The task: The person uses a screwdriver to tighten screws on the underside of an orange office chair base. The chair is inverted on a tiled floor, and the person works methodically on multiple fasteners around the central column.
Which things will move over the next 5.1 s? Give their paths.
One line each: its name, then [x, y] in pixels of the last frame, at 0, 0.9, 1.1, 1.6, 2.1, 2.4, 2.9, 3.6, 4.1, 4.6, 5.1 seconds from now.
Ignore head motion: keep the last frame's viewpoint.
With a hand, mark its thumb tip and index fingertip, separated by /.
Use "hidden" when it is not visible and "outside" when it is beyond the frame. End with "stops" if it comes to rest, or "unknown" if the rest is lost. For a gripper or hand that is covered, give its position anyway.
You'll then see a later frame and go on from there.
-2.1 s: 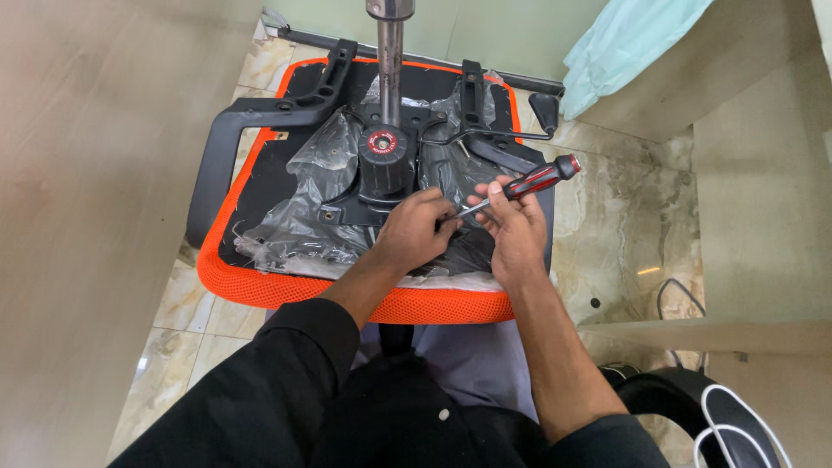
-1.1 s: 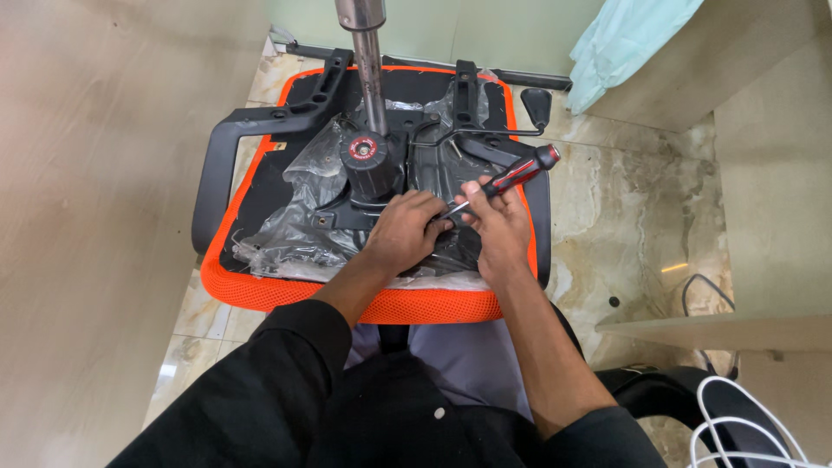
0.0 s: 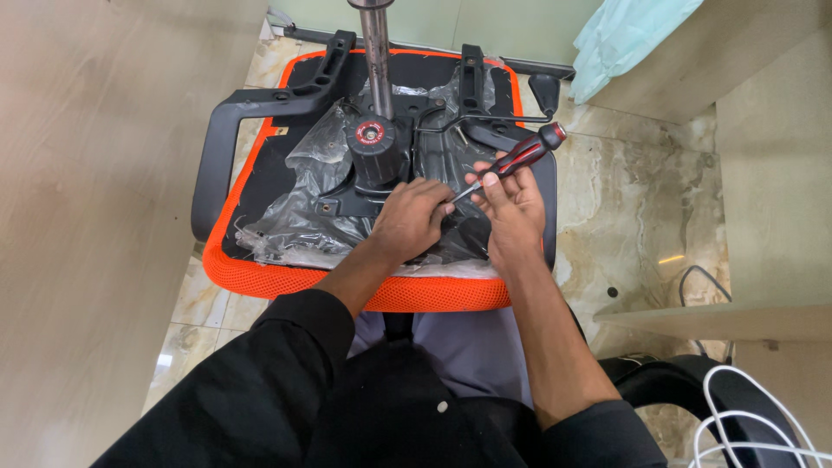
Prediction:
right hand: [490, 177]/[499, 160] [491, 183]/[501, 161] [477, 173]/[492, 168] [476, 174]/[490, 167] [478, 174]/[490, 171] [492, 181]/[500, 162] [489, 178]/[501, 163] [479, 176]/[493, 170] [475, 175]/[490, 172] [481, 176]/[496, 170] [481, 181]/[493, 176]

